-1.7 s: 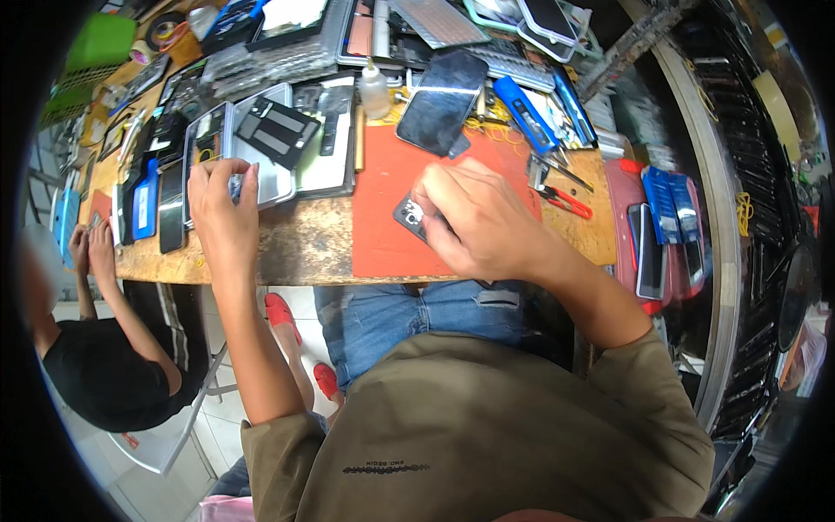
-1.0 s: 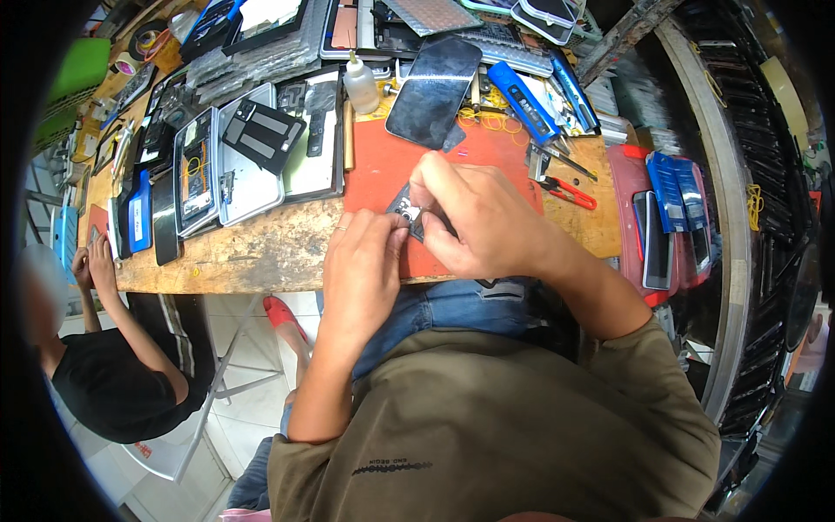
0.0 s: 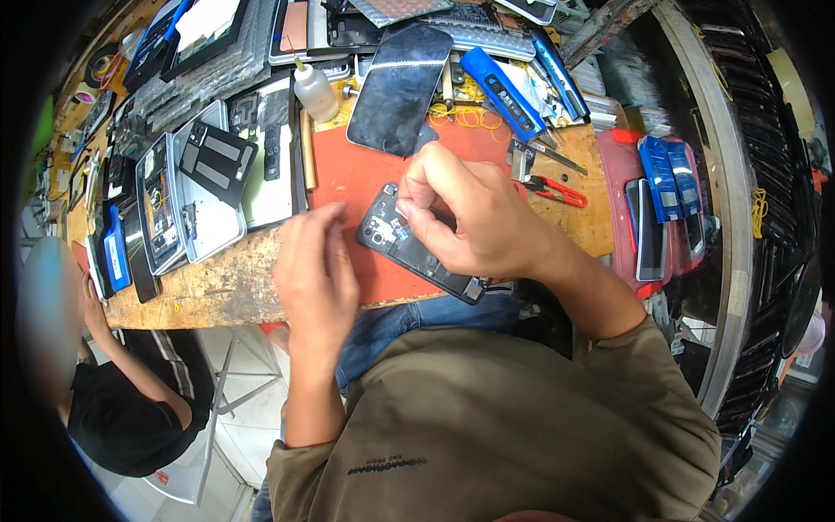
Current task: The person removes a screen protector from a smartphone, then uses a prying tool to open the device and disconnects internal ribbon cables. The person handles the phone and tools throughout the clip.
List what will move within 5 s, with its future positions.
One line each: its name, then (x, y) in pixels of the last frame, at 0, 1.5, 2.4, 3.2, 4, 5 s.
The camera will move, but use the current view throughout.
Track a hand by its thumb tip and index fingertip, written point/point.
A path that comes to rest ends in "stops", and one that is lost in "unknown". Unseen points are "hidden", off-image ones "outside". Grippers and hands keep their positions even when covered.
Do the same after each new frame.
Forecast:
black smartphone with open back: (417, 248) (445, 281) (433, 244) (440, 247) (431, 246) (431, 246)
small gold screwdriver: hidden (367, 221) (440, 133) (445, 111) (413, 189) (415, 175)
black inner phone cover plate: (397, 231) (397, 231) (397, 231) (410, 230) (196, 216) (190, 213)
left hand: (327, 232)/(331, 206) (351, 234)/(346, 230) (157, 229)/(153, 227) (372, 250)/(362, 212) (204, 233)/(208, 235) (373, 250)/(381, 235)
right hand: (406, 207)/(416, 194) (379, 218)/(356, 202) (420, 129)/(427, 116) (422, 104)/(432, 95) (402, 206)/(403, 187) (402, 207)/(394, 193)

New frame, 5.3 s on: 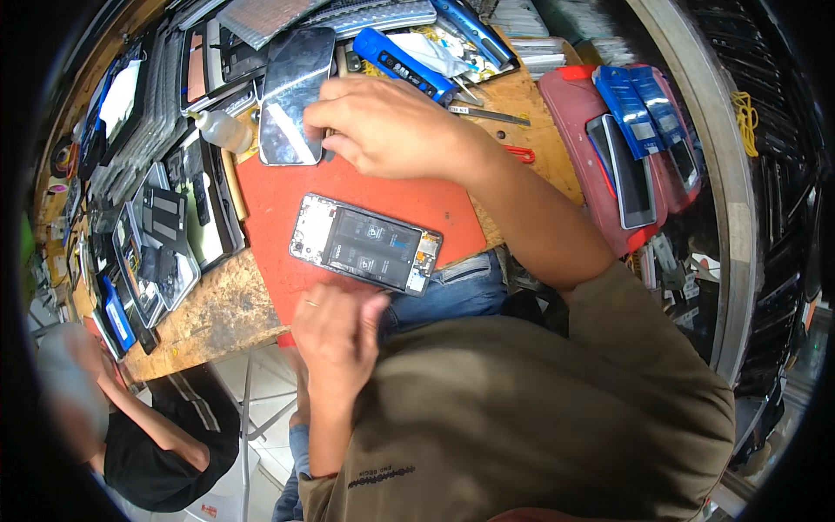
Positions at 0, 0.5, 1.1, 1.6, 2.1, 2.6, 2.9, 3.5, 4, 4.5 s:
black smartphone with open back: (365, 244) (363, 251) (327, 221) (359, 228) (353, 236) (354, 226) (354, 227) (347, 231) (350, 216) (333, 221)
small gold screwdriver: (352, 170) (374, 158) stops
left hand: (374, 295)/(362, 313) (400, 319)/(415, 294) (354, 264)/(269, 204) (281, 217)/(263, 211) (279, 222)/(260, 215) (303, 214)/(257, 201) (270, 214)/(262, 202) (253, 229)/(253, 215) (245, 198)/(260, 179) (306, 230)/(240, 167)
right hand: (325, 139)/(316, 127) (410, 308)/(411, 239) (378, 282)/(342, 218) (423, 241)/(359, 246) (411, 268)/(352, 239) (402, 256)/(352, 226) (404, 258)/(353, 224) (402, 270)/(352, 225) (403, 233)/(354, 220) (378, 268)/(360, 209)

